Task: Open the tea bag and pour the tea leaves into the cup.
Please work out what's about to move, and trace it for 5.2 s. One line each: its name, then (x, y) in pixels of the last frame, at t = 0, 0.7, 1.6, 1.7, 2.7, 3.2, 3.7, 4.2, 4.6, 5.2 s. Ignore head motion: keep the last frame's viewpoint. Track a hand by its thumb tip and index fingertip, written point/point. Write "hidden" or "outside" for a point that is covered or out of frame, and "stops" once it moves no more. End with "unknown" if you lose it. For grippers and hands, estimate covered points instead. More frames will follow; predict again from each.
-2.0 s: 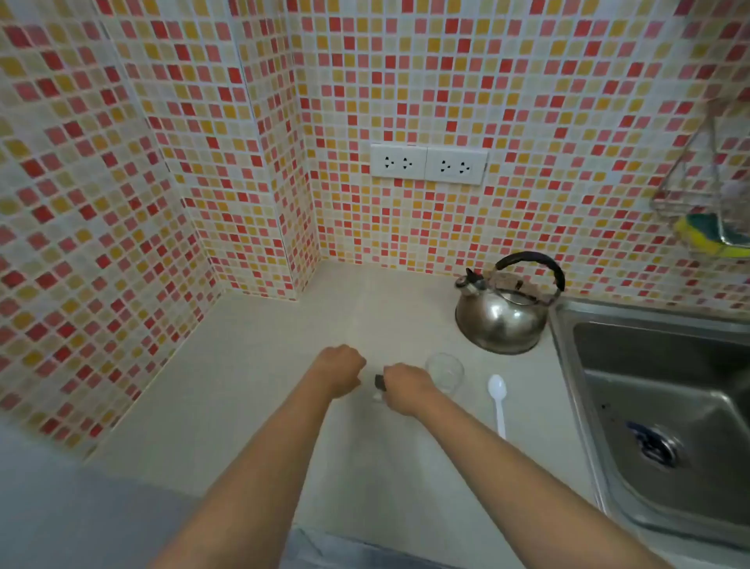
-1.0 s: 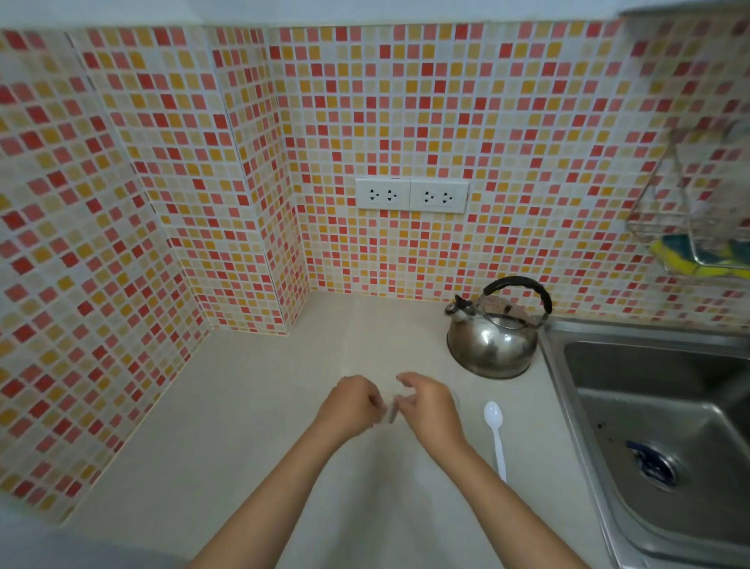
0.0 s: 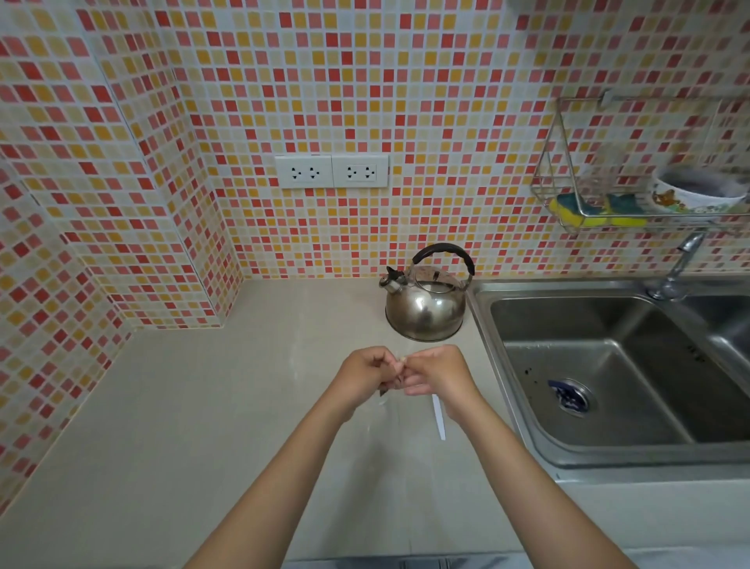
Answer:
small clear plastic tea packet: (389, 381) (388, 367) (357, 366) (353, 364) (362, 347) (365, 358) (371, 360) (379, 371) (378, 368) (377, 364)
white plastic spoon: (437, 406) (437, 406) (436, 396) (435, 396) (411, 341) (413, 359) (415, 364) stops
left hand: (401, 365)/(398, 375) (410, 374)/(400, 346) (378, 378)/(364, 345) (373, 376)/(359, 345) (382, 357)/(375, 326) (372, 371)/(374, 339) (374, 371)/(383, 342) (370, 358)/(376, 351) stops
right hand: (407, 366)/(402, 370) (410, 358)/(408, 369) (434, 400)/(441, 403) (438, 402)/(441, 405) (423, 350)/(415, 340) (422, 367)/(416, 359) (425, 373)/(418, 365) (426, 376)/(419, 370) stops

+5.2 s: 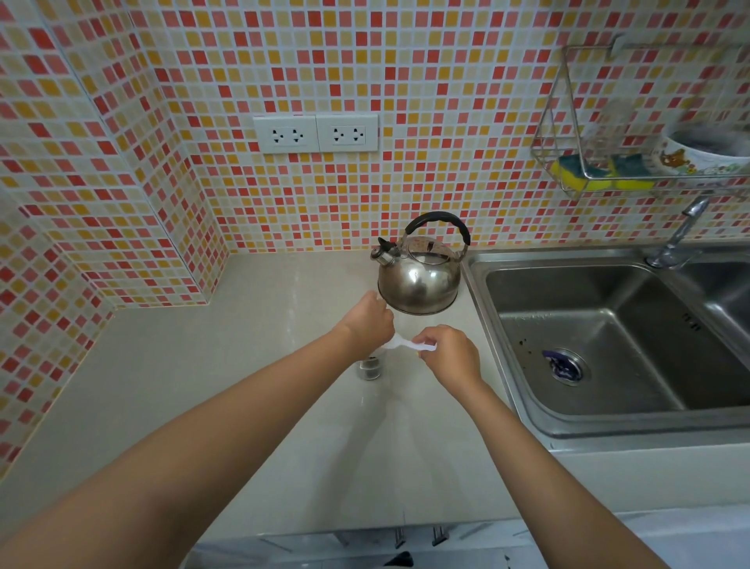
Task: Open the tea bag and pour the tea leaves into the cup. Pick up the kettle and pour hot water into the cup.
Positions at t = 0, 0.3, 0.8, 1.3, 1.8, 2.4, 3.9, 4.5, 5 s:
small clear plastic tea packet: (369, 339) (368, 337) (357, 332) (355, 335) (364, 327) (373, 313) (302, 361) (311, 373) (305, 375)
white plastic spoon: (409, 344) (407, 343) (414, 337) (429, 385) (432, 395) stops
left hand: (366, 337)/(372, 326) (359, 335)/(371, 318) (364, 348)/(366, 315) (366, 347)/(364, 317) (374, 338)/(368, 309) (367, 313)/(368, 312) (288, 360)/(287, 360) (297, 377)/(299, 374) (292, 364)/(299, 362)
right hand: (424, 350)/(415, 345) (421, 350)/(414, 344) (424, 346)/(417, 345) (425, 387)/(428, 390) (418, 337)/(420, 355) (378, 313)/(375, 311) (320, 365)/(315, 370) (331, 375)/(326, 368) (315, 379)/(309, 371)

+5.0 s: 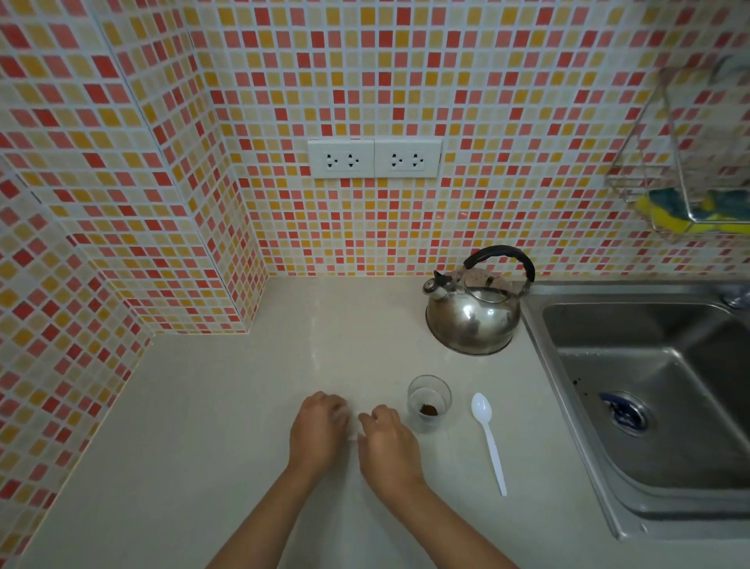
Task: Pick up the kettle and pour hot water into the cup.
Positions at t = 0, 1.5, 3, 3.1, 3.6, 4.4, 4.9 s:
steel kettle with black handle: (472, 312) (481, 301) (533, 399) (533, 399) (534, 398) (537, 395) (540, 392)
left hand: (342, 411)/(348, 409) (439, 275)/(435, 261) (442, 375)/(443, 356) stops
right hand: (370, 434)/(362, 422) (496, 254)/(486, 238) (484, 347)/(471, 336) (483, 347)/(471, 339) (480, 347)/(469, 341) stops

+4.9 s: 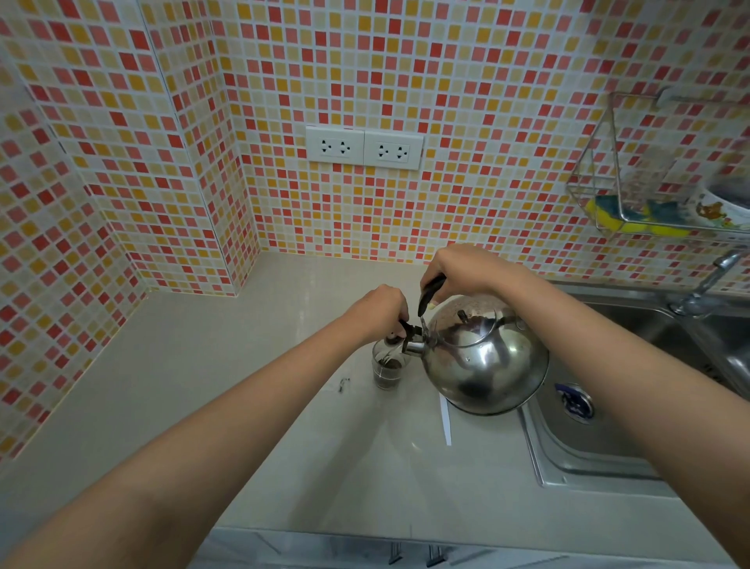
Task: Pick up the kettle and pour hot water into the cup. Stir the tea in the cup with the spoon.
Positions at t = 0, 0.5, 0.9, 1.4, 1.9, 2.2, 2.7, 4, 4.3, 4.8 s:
white plastic spoon: (445, 418) (445, 418) (445, 418) (445, 418) (445, 418) (445, 418) (445, 418) (442, 405) (441, 401) (431, 340)
steel kettle with black handle: (484, 353) (486, 352) (485, 352) (479, 344) (453, 302) (448, 294) (448, 301) stops
left hand: (401, 331)/(402, 320) (403, 329)/(404, 319) (403, 329)/(405, 319) (406, 324)/(406, 311) (412, 270)/(409, 258) (409, 262)/(409, 256) (411, 266)/(410, 264) (396, 385)/(385, 338) (395, 386)/(388, 343) (392, 384)/(387, 344)
right hand: (432, 302)/(425, 298) (432, 300)/(425, 295) (432, 301)/(425, 296) (455, 294)/(444, 285) (466, 254)/(455, 246) (464, 256)/(454, 248) (464, 259)/(455, 251) (437, 415)/(450, 409) (449, 421)/(452, 421) (442, 316)/(436, 322)

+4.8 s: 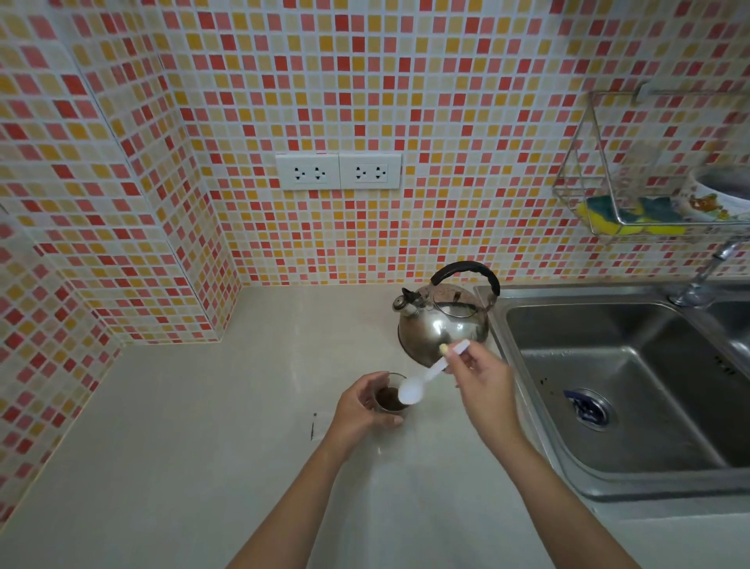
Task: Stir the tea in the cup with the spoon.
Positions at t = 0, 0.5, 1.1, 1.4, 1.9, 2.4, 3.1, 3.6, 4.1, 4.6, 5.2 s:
white plastic spoon: (434, 371) (406, 384) (402, 381) (406, 381) (401, 378) (409, 384) (408, 381) (395, 389) (401, 383) (393, 385) (408, 373)
right hand: (445, 352)/(440, 359) (406, 373)/(405, 387) (399, 371)/(403, 384) (404, 370)/(407, 383) (399, 372)/(400, 384) (410, 372)/(408, 383) (408, 373)/(407, 384) (393, 380)/(395, 392) (398, 371)/(399, 382) (391, 376)/(390, 384) (419, 357)/(411, 367)

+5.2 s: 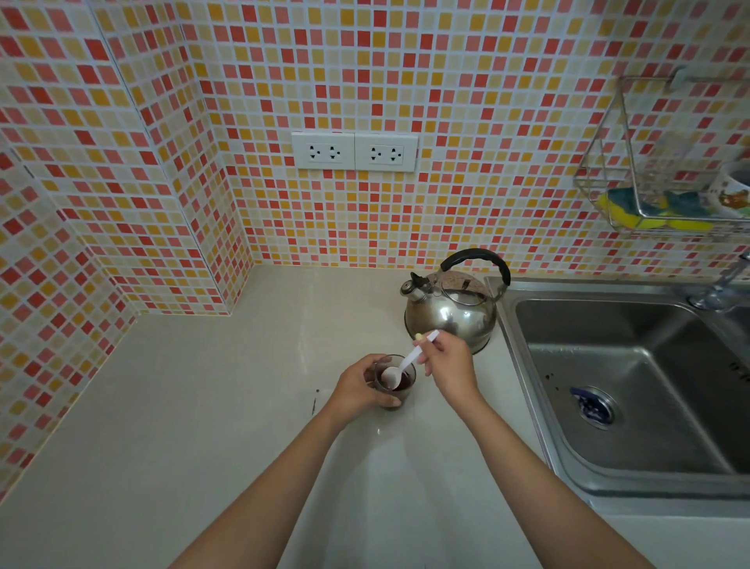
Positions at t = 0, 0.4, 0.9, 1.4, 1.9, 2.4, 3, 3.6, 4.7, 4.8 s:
white plastic spoon: (411, 357) (398, 370) (400, 367) (390, 371) (400, 367) (409, 367) (400, 366) (407, 369) (406, 369) (405, 362)
right hand: (422, 340)/(414, 349) (395, 360)/(396, 374) (397, 357)/(396, 363) (387, 361)/(389, 371) (395, 355)/(396, 365) (414, 353)/(409, 363) (400, 351)/(396, 364) (407, 353)/(404, 368) (409, 353)/(403, 364) (411, 347)/(403, 355)

